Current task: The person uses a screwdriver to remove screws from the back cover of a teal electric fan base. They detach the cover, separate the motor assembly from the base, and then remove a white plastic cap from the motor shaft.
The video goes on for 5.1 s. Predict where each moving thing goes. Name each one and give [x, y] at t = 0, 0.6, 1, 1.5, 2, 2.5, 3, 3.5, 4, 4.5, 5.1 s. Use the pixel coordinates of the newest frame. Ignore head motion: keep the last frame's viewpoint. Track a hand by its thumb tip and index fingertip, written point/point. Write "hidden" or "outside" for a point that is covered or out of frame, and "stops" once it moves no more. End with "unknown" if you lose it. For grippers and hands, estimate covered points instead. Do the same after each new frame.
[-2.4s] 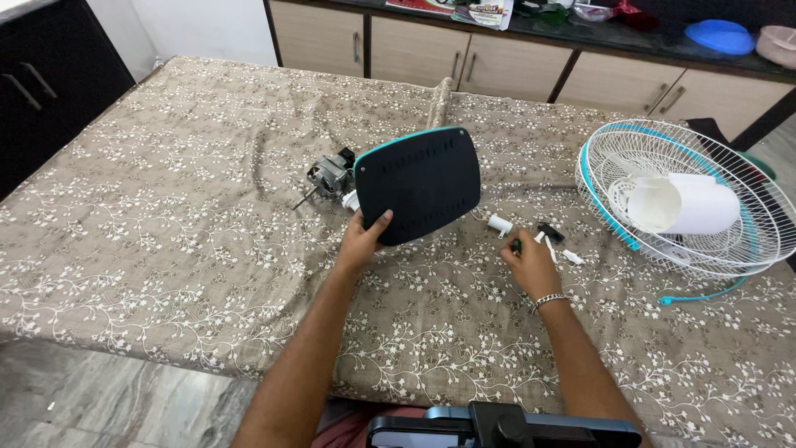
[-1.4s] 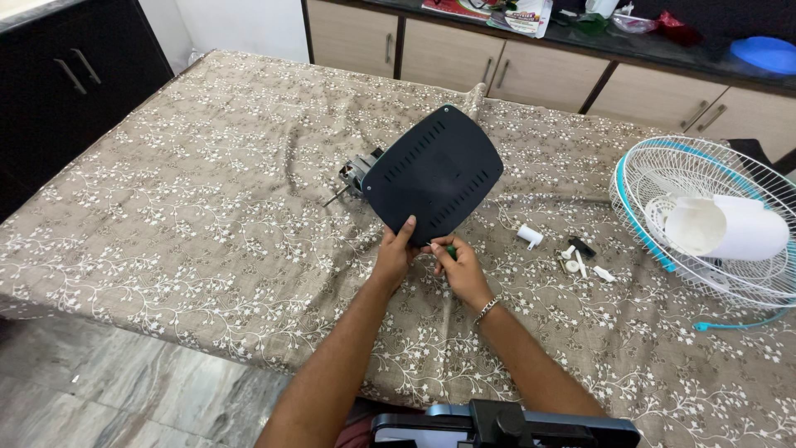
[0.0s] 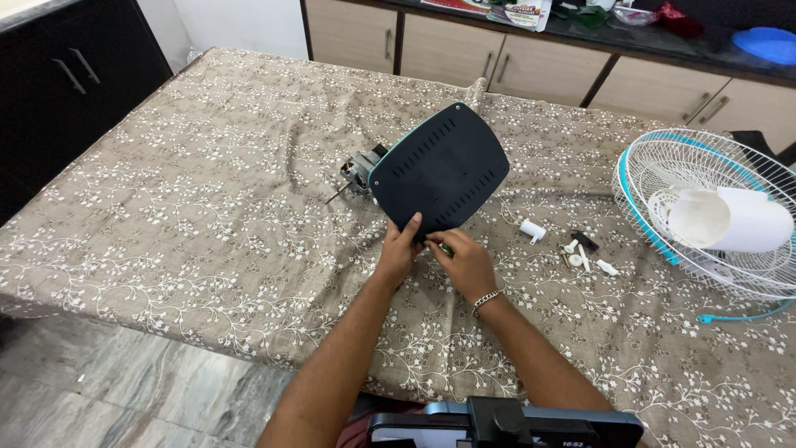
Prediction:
green-handled screwdriver: [445, 250] [448, 248] [486, 231] [483, 272] [469, 249] [480, 239] [473, 241] [463, 246] [453, 245] [446, 240] [438, 241]
right hand: [428, 245]/[430, 235] [429, 250]/[445, 235] [475, 227]/[470, 214] [529, 220]/[506, 235] [456, 249]/[459, 243] [468, 244]/[469, 238] [464, 242]/[464, 232] [452, 246]/[454, 239] [444, 250]/[446, 236] [442, 246]/[449, 228] [439, 247]/[432, 234]

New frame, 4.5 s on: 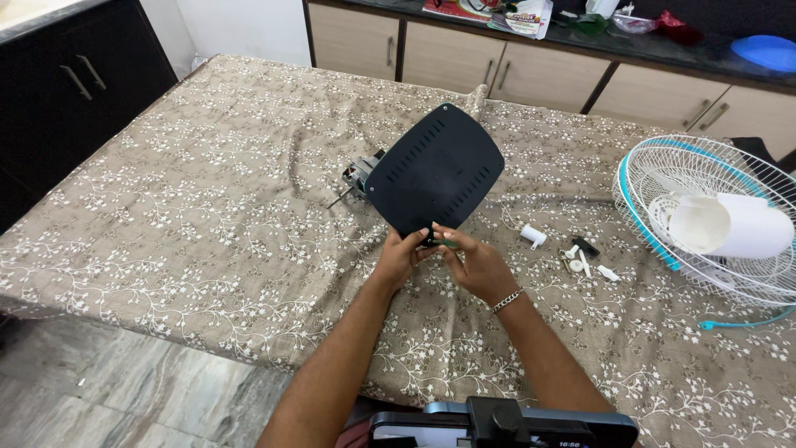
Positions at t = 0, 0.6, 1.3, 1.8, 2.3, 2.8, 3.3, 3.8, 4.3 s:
right hand: [440, 249]/[447, 231] [437, 250]/[430, 237] [435, 253]/[437, 241] [437, 252]/[433, 244] [443, 249]/[441, 238] [440, 253]/[439, 236] [447, 249]/[446, 232] [445, 256]/[436, 240] [421, 269]/[412, 265]

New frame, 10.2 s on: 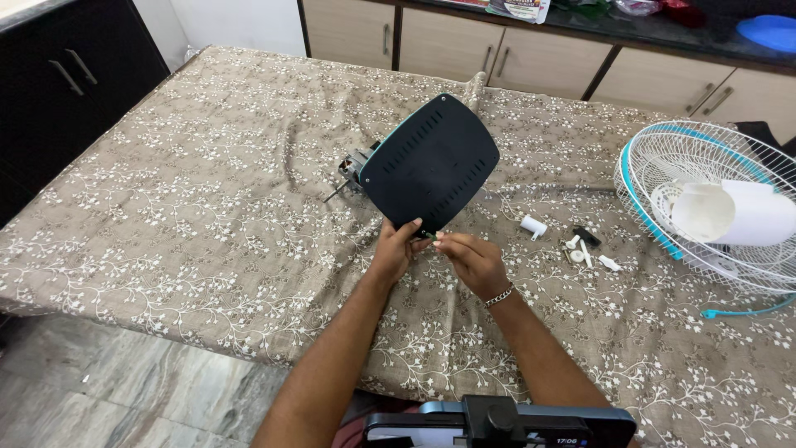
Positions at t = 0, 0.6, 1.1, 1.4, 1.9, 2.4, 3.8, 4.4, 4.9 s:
teal fan base with black cover and motor: [429, 164] [438, 172] [442, 192] [440, 196] [429, 193] [435, 193] [422, 183] [409, 182] [415, 182]
green-handled screwdriver: [433, 235] [437, 237] [549, 229] [561, 243] [546, 261] [541, 257] [482, 223] [490, 226] [491, 225]
left hand: [418, 220]/[406, 202] [421, 225]/[411, 205] [410, 228]/[404, 204] [398, 221]/[395, 201] [390, 237]/[372, 213] [392, 218]/[385, 206] [429, 215]/[422, 204] [429, 213]/[426, 207] [433, 214]/[428, 209]
right hand: [438, 251]/[438, 243] [439, 246]/[444, 231] [565, 215]/[558, 208] [535, 243]/[541, 244] [527, 271]/[536, 273] [530, 260]/[536, 261] [467, 220]/[464, 225] [472, 220]/[471, 220] [472, 224]/[469, 217]

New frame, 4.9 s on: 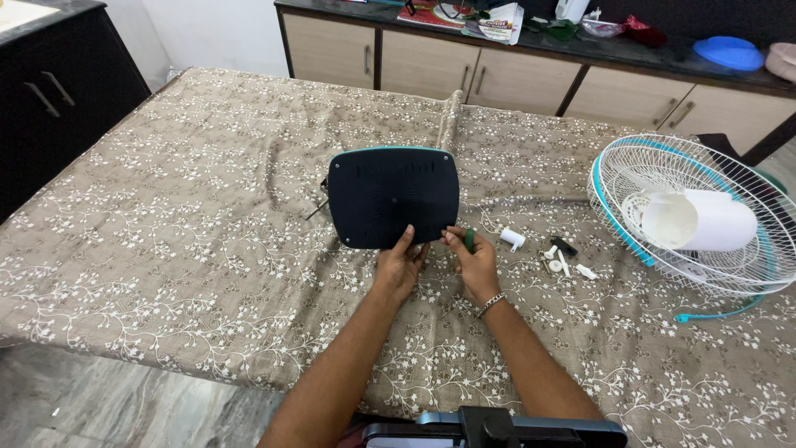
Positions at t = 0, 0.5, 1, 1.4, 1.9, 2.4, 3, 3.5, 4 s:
green-handled screwdriver: [469, 238] [471, 239] [469, 238] [470, 239] [496, 223] [482, 237] [481, 237] [474, 242] [459, 239]
right hand: [451, 237]/[447, 231] [454, 236]/[452, 234] [452, 235]/[449, 234] [450, 235]/[454, 235] [489, 223]/[484, 205] [467, 238]/[470, 226] [468, 236]/[469, 228] [460, 241]/[462, 232] [460, 250]/[464, 228]

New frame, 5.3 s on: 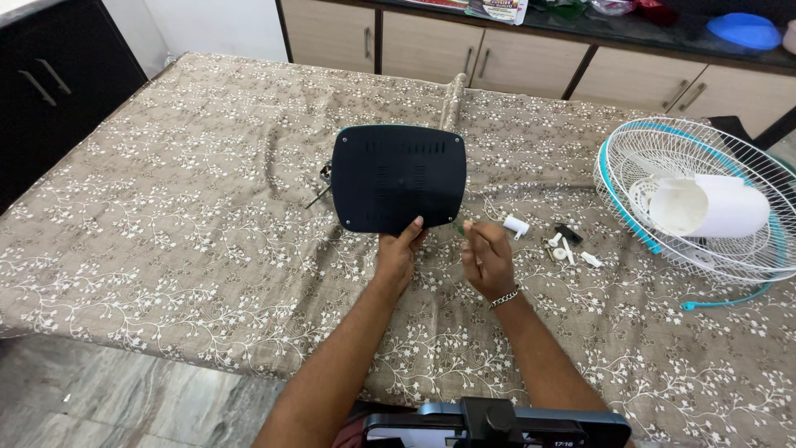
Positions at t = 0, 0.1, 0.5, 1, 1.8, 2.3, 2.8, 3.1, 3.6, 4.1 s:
right hand: [466, 245]/[465, 225] [465, 238]/[462, 221] [467, 236]/[466, 221] [461, 237]/[463, 222] [465, 238]/[469, 222] [469, 239]/[468, 224] [467, 236]/[466, 214] [456, 237]/[457, 225] [452, 235]/[456, 230] [466, 235]/[468, 229]

